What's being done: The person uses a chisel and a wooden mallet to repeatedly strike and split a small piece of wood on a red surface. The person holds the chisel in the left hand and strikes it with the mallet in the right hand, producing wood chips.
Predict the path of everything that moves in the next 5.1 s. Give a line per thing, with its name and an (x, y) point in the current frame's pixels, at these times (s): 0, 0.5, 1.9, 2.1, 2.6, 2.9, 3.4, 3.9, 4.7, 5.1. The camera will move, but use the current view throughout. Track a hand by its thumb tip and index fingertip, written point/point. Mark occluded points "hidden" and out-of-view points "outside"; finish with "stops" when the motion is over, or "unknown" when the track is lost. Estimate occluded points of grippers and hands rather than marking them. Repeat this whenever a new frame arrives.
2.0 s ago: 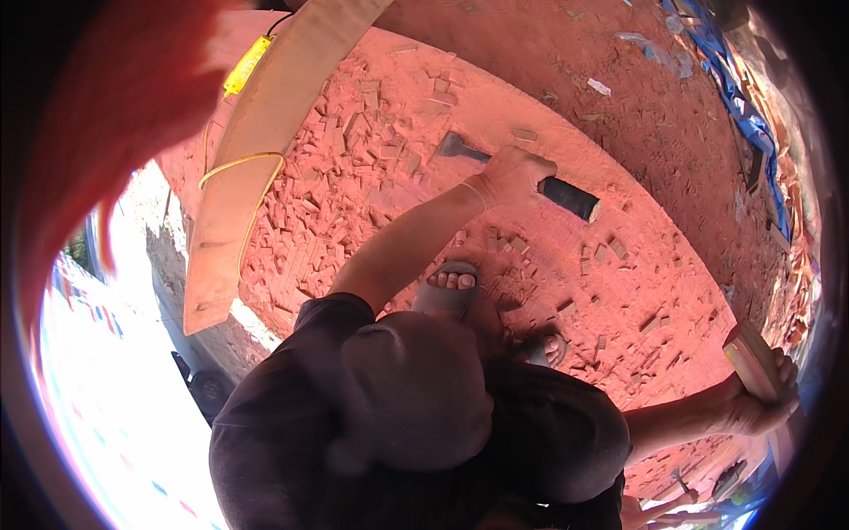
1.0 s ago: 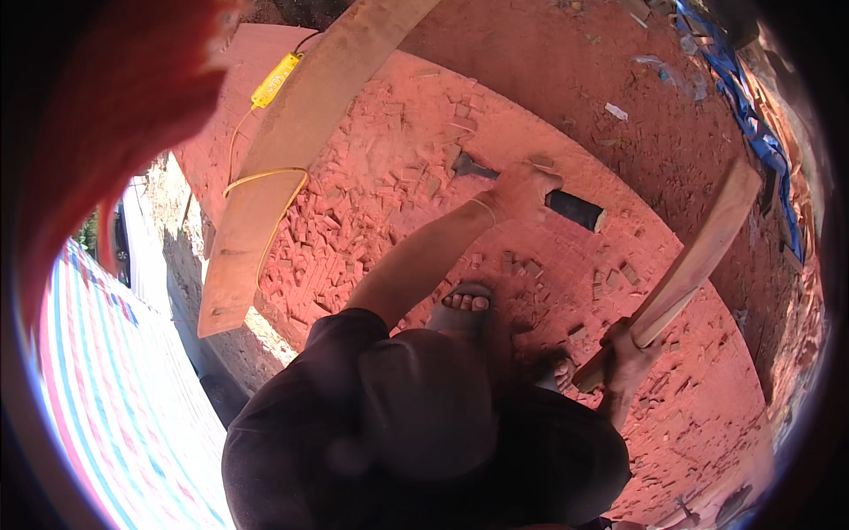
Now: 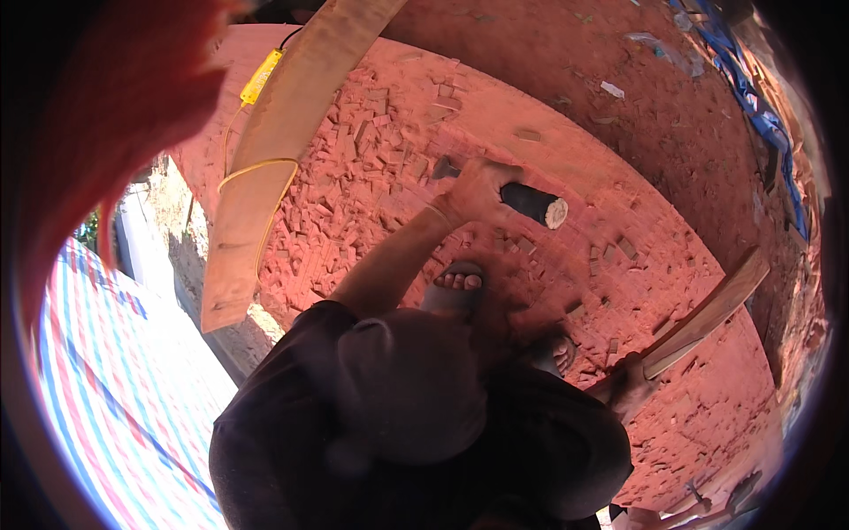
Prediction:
wide chisel with black-wrapped handle: (504, 191) (506, 185) (489, 213) (508, 187) (512, 152) (511, 163) (506, 154) (491, 171) (500, 154) (502, 160)
long wooden club mallet: (690, 331) (598, 223) (613, 276) (661, 294) (783, 333) (623, 228) (598, 207) (686, 303) (732, 284) (625, 227)
left hand: (528, 213)/(516, 191) (537, 216)/(523, 189) (509, 236)/(512, 219) (518, 204)/(517, 192) (529, 162)/(524, 153) (528, 172)/(524, 161) (528, 161)/(529, 151) (510, 181)/(503, 171) (521, 166)/(522, 153) (529, 175)/(515, 162)
right hand: (634, 354)/(630, 360) (565, 299)/(582, 282) (572, 325)/(582, 320) (597, 333)/(605, 338) (806, 316)/(798, 282) (592, 288)/(603, 285) (578, 257)/(591, 254) (631, 334)/(637, 336) (680, 282)/(683, 276) (591, 294)/(602, 290)

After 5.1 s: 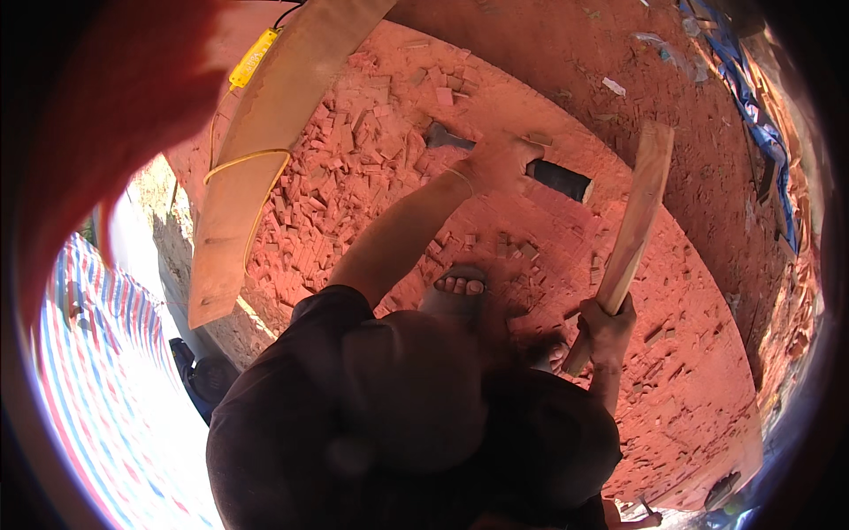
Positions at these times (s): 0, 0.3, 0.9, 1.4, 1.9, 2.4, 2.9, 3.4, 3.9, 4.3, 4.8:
wide chisel with black-wrapped handle: (511, 162) (511, 161) (494, 170) (509, 172) (505, 170) (499, 170) (508, 193) (499, 200) (498, 198) (491, 198) (484, 194)
long wooden club mallet: (630, 241) (749, 332) (680, 287) (733, 370) (674, 257) (606, 255) (738, 340) (596, 240) (605, 239) (724, 366) (725, 355)
left hand: (539, 180)/(524, 165) (527, 175)/(526, 165) (511, 178)/(505, 167) (526, 181)/(521, 172) (526, 179)/(521, 170) (517, 183)/(514, 172) (527, 207)/(520, 194) (524, 214)/(515, 202) (520, 228)/(506, 205) (514, 219)/(501, 203) (499, 207)/(495, 194)
right hand: (592, 305)/(602, 301) (740, 296)/(740, 283) (615, 328)/(618, 331) (714, 354)/(706, 349) (613, 309)/(619, 306) (572, 317)/(580, 310) (703, 338)/(699, 338) (558, 309)/(569, 303) (569, 299)/(580, 293) (701, 345)/(706, 325) (702, 340)/(703, 332)

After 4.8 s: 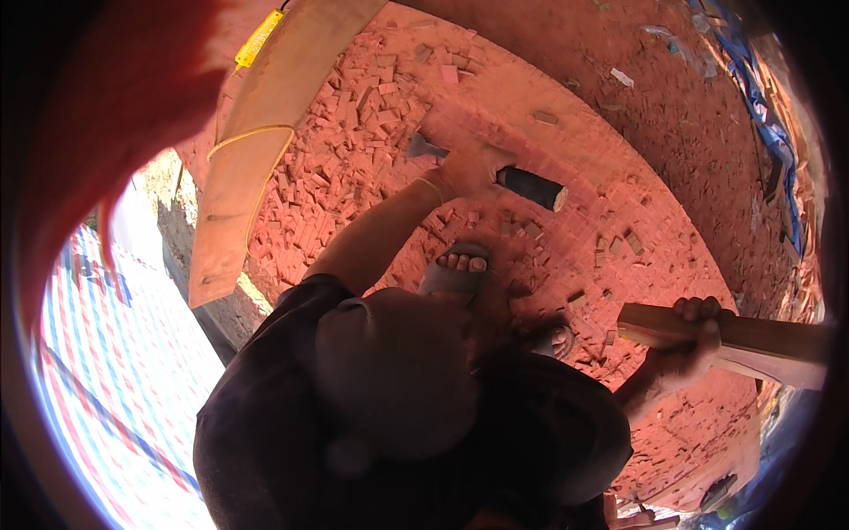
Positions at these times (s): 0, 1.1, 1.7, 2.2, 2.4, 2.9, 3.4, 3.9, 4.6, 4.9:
wide chisel with black-wrapped handle: (488, 171) (505, 144) (504, 138) (501, 130) (498, 135) (481, 155) (480, 177) (486, 165) stops
long wooden club mallet: (732, 341) (777, 337) (743, 305) (764, 284) (594, 202) (669, 300) (768, 353) (706, 293) (601, 212) (748, 329)
left hand: (503, 185)/(499, 172) (524, 160)/(519, 148) (526, 149)/(524, 139) (521, 139)/(519, 130) (519, 145)/(519, 134) (501, 166)/(492, 150) (490, 202)/(487, 183) (497, 189)/(499, 169) (502, 180)/(497, 159) (500, 173)/(498, 164)
right hand: (709, 324)/(710, 316) (803, 349)/(800, 316) (725, 272)/(717, 260) (762, 244)/(749, 238) (570, 244)/(584, 241) (614, 322)/(614, 325) (782, 342)/(775, 324) (650, 283)/(655, 271) (561, 267)/(579, 260) (725, 281)/(721, 274)

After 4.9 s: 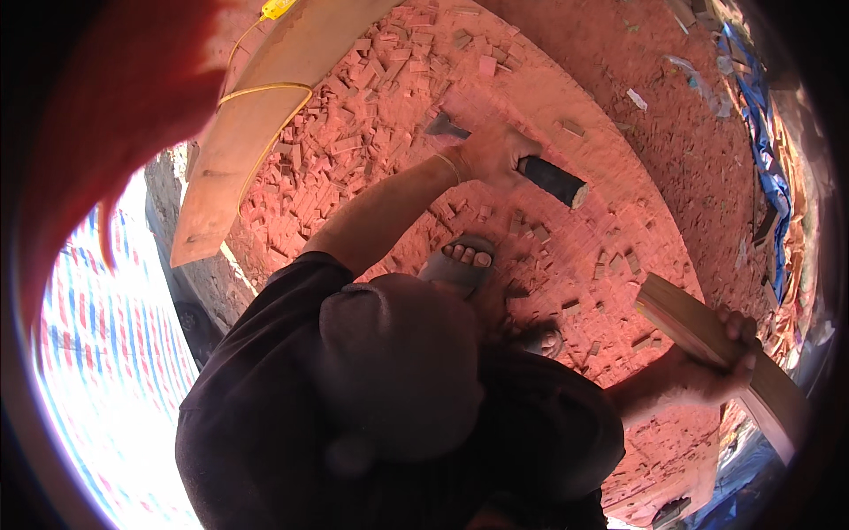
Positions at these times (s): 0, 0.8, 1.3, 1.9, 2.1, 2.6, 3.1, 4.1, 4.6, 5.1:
wide chisel with black-wrapped handle: (508, 159) (499, 157) (516, 157) (504, 145) (505, 147) (498, 134) (528, 127) (529, 127) (514, 150) (516, 117)
long wooden club mallet: (736, 360) (607, 232) (741, 363) (733, 311) (672, 221) (645, 309) (675, 313) (621, 190) (676, 244) (735, 311)
left hand: (520, 173)/(520, 163) (512, 176)/(512, 164) (528, 172)/(523, 161) (516, 162)/(516, 151) (517, 162)/(514, 151) (519, 142)/(514, 133) (537, 141)/(535, 130) (527, 136)/(531, 126) (523, 164)/(521, 151) (530, 135)/(526, 120)
right hand: (723, 315)/(719, 308) (576, 274)/(589, 275) (724, 334)/(716, 325) (680, 282)/(683, 274) (606, 242)/(616, 246) (595, 320)/(600, 324) (622, 316)/(621, 319) (593, 241)/(604, 241) (627, 270)/(632, 268) (709, 299)/(707, 286)

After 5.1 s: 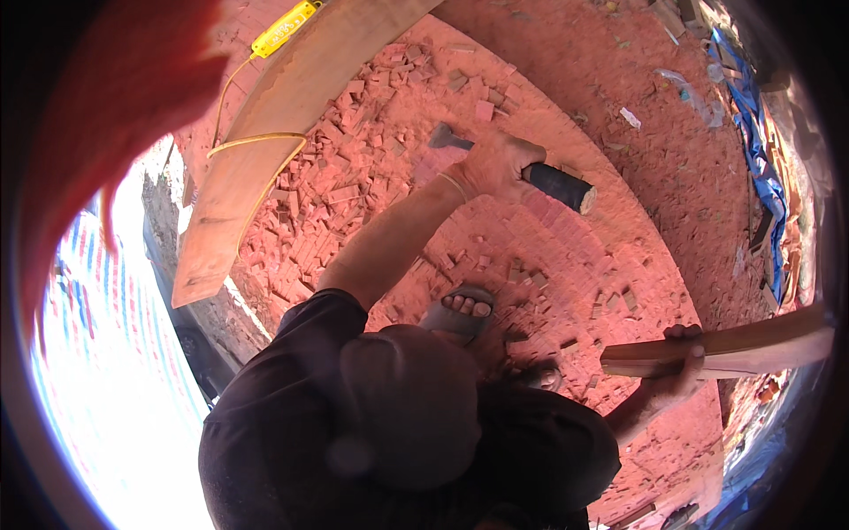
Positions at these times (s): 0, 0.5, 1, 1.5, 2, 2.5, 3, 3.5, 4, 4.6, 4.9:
wide chisel with black-wrapped handle: (513, 166) (512, 164) (508, 161) (500, 154) (488, 173) (496, 153) (430, 133) (527, 202) (537, 119) (499, 90) (490, 77)
long wooden club mallet: (727, 352) (682, 252) (657, 235) (616, 222) (707, 288) (610, 206) (547, 227) (606, 291) (606, 293) (664, 298) (799, 243)
left hand: (528, 184)/(524, 169) (531, 185)/(522, 171) (522, 179)/(514, 166) (515, 166)/(506, 153) (499, 191)/(494, 179) (511, 167)/(501, 156) (459, 147)/(449, 137) (552, 213)/(548, 202) (567, 121)/(563, 111) (532, 81)/(522, 77) (520, 70)/(512, 66)
right hand: (701, 344)/(701, 328) (619, 296)/(627, 290) (604, 291)/(615, 286) (595, 278)/(603, 271) (690, 287)/(693, 263) (583, 270)/(597, 261) (543, 281)/(562, 276) (576, 323)/(581, 322) (569, 338)/(573, 336) (609, 345)/(617, 336) (797, 222)/(788, 208)

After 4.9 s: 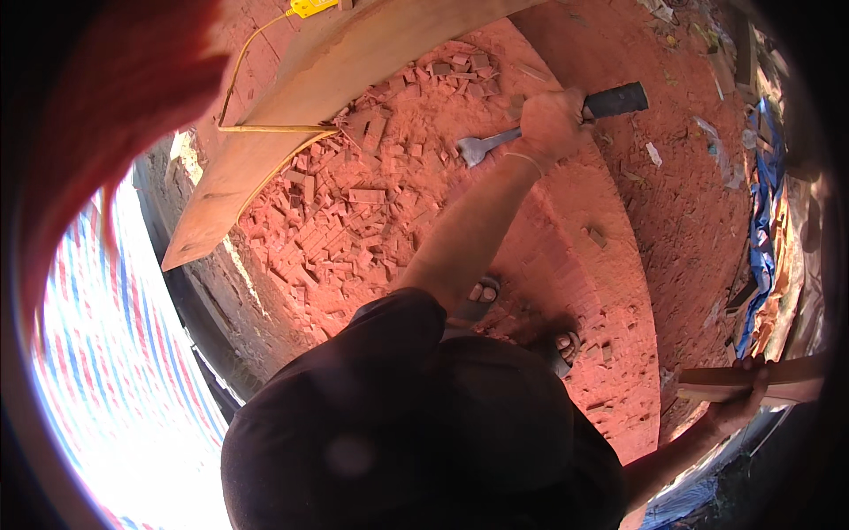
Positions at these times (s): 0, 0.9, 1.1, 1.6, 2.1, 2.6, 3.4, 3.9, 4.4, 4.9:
wide chisel with black-wrapped handle: (554, 118) (544, 134) (542, 134) (537, 135) (460, 184) (535, 102) (479, 125) (528, 105) (523, 112) (534, 155)
long wooden club mallet: (759, 383) (680, 193) (788, 249) (790, 217) (657, 213) (742, 257) (667, 136) (790, 169) (793, 129) (776, 172)
left hand: (588, 122)/(581, 115) (573, 136)/(565, 129) (572, 138)/(563, 128) (567, 139)/(558, 130) (491, 193)/(487, 177) (569, 107)/(561, 98) (517, 116)/(513, 109) (562, 104)/(552, 94) (556, 109)/(546, 99) (562, 161)/(560, 147)
right hand: (765, 369)/(764, 349) (671, 248)/(676, 238) (788, 208)/(778, 209) (760, 230)/(756, 223) (641, 280)/(646, 268) (718, 281)/(716, 284) (662, 198)/(668, 189) (779, 141)/(771, 144) (744, 129)/(739, 135) (748, 204)/(748, 202)

